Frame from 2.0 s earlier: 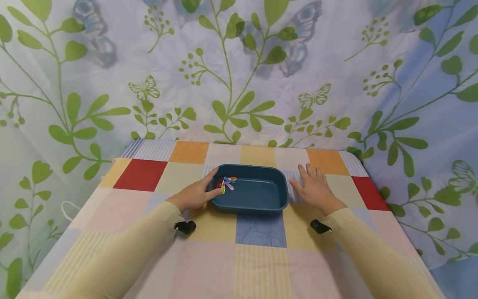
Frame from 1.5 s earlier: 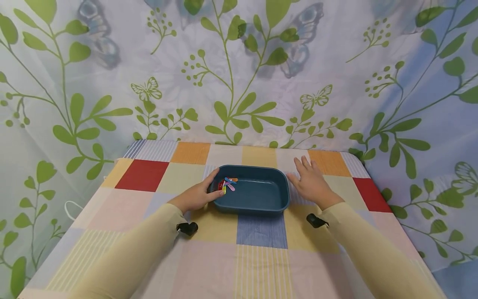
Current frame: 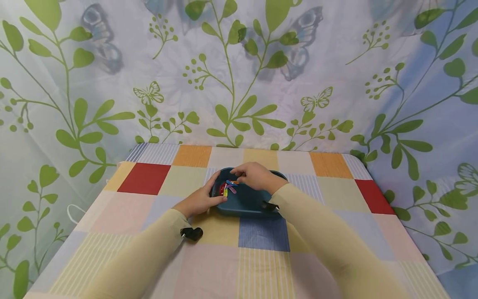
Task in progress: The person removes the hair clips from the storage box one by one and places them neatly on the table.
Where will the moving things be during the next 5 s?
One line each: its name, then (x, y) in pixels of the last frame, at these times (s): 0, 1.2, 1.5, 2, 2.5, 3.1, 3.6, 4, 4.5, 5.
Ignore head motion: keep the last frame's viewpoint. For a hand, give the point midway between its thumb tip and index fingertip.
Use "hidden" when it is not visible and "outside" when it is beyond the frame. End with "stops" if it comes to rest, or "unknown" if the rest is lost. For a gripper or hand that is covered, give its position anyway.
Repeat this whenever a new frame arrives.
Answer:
blue hair clip: (229, 184) (229, 184) hidden hidden hidden hidden (234, 184) (243, 174) (257, 167) (273, 163)
right hand: (237, 177) (235, 184) (236, 187) (236, 190) (235, 190) (236, 189) (236, 184) (244, 176) (259, 164) (275, 160)

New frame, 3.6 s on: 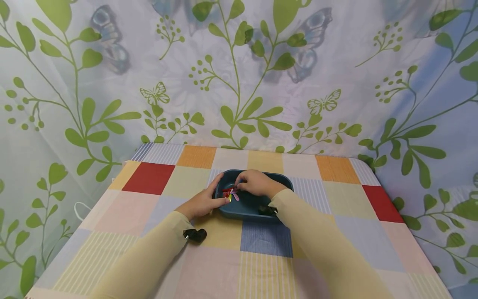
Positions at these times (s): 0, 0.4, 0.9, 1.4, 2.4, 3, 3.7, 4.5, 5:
blue hair clip: (238, 186) (247, 176) (262, 169) (278, 166) (304, 184) (303, 190) stops
right hand: (240, 187) (248, 178) (263, 167) (280, 163) (308, 185) (306, 191) stops

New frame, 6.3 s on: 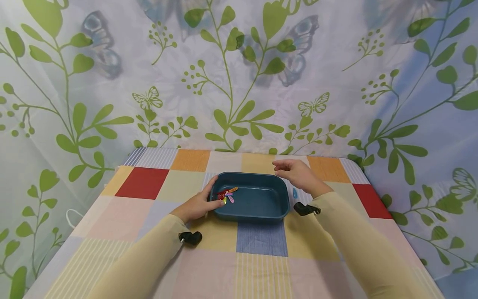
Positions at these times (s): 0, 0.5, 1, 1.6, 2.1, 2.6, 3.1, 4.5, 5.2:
right hand: (278, 168) (259, 171) (251, 174) (240, 179) (233, 187) (229, 194) (226, 197) stops

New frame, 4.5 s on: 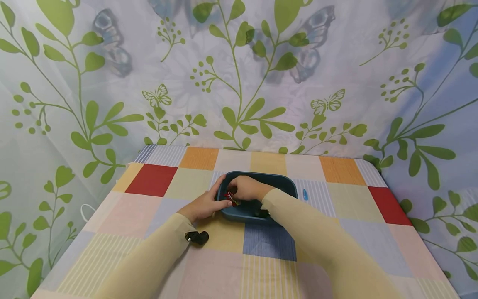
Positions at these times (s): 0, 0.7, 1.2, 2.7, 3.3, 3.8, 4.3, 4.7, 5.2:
red hair clip: (229, 195) (229, 195) (230, 193) (235, 183) (256, 174) (286, 168) (312, 178) (316, 188) (313, 192)
right hand: (233, 196) (230, 197) (232, 195) (237, 184) (256, 173) (286, 165) (313, 176) (318, 187) (315, 191)

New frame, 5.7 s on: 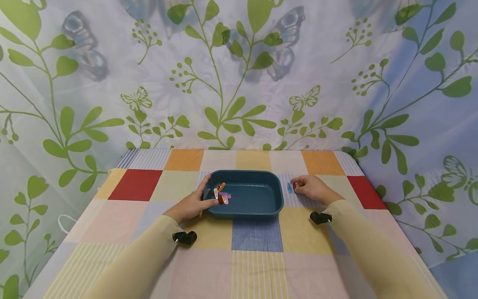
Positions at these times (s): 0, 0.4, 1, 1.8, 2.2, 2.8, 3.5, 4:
right hand: (297, 186) (297, 187) (297, 188) (298, 189) (297, 188) (298, 187) (280, 168) (262, 168)

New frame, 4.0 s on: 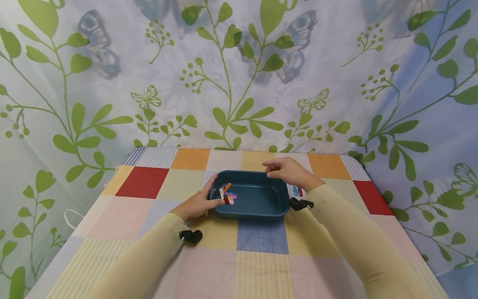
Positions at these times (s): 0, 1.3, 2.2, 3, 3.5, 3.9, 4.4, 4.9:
right hand: (269, 169) (249, 175) (238, 184) (232, 195) stops

